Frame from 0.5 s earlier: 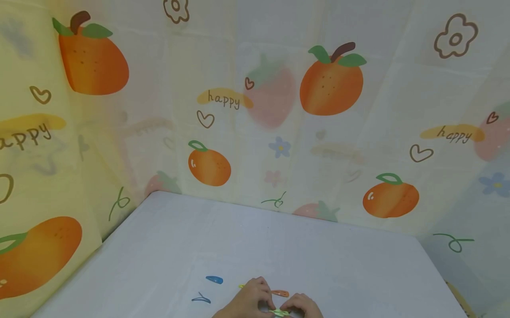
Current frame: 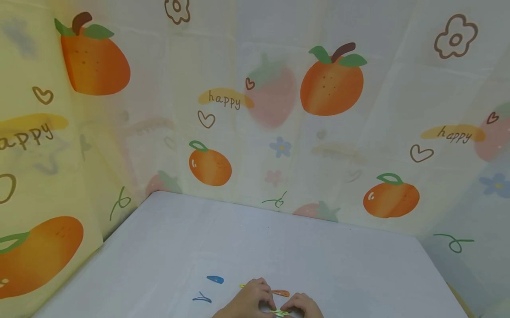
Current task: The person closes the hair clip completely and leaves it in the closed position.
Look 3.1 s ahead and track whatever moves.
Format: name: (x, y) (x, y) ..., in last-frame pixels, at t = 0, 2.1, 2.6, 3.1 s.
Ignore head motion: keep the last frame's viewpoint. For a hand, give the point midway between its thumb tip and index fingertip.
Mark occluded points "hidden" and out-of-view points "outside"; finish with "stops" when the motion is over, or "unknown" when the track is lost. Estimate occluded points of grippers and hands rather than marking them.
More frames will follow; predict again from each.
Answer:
left hand: (271, 310) (236, 312) stops
right hand: (279, 309) (278, 309) (275, 311) (269, 297)

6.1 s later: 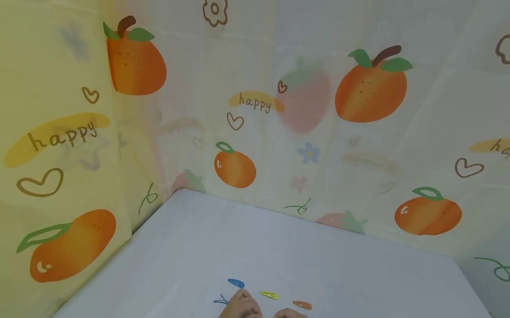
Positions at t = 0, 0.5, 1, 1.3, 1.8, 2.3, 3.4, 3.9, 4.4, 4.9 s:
left hand: (256, 313) (258, 312) (257, 314) (257, 314) (257, 314) (257, 313) (256, 314) (252, 307) (224, 297) (216, 297)

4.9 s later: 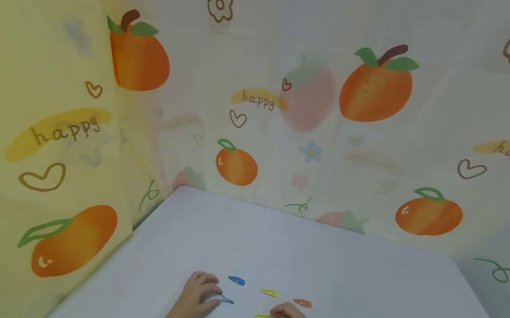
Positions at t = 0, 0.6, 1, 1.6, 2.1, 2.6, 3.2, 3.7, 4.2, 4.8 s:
right hand: (267, 314) (263, 314) (242, 302) (228, 299) (228, 298) (231, 300) (230, 298) stops

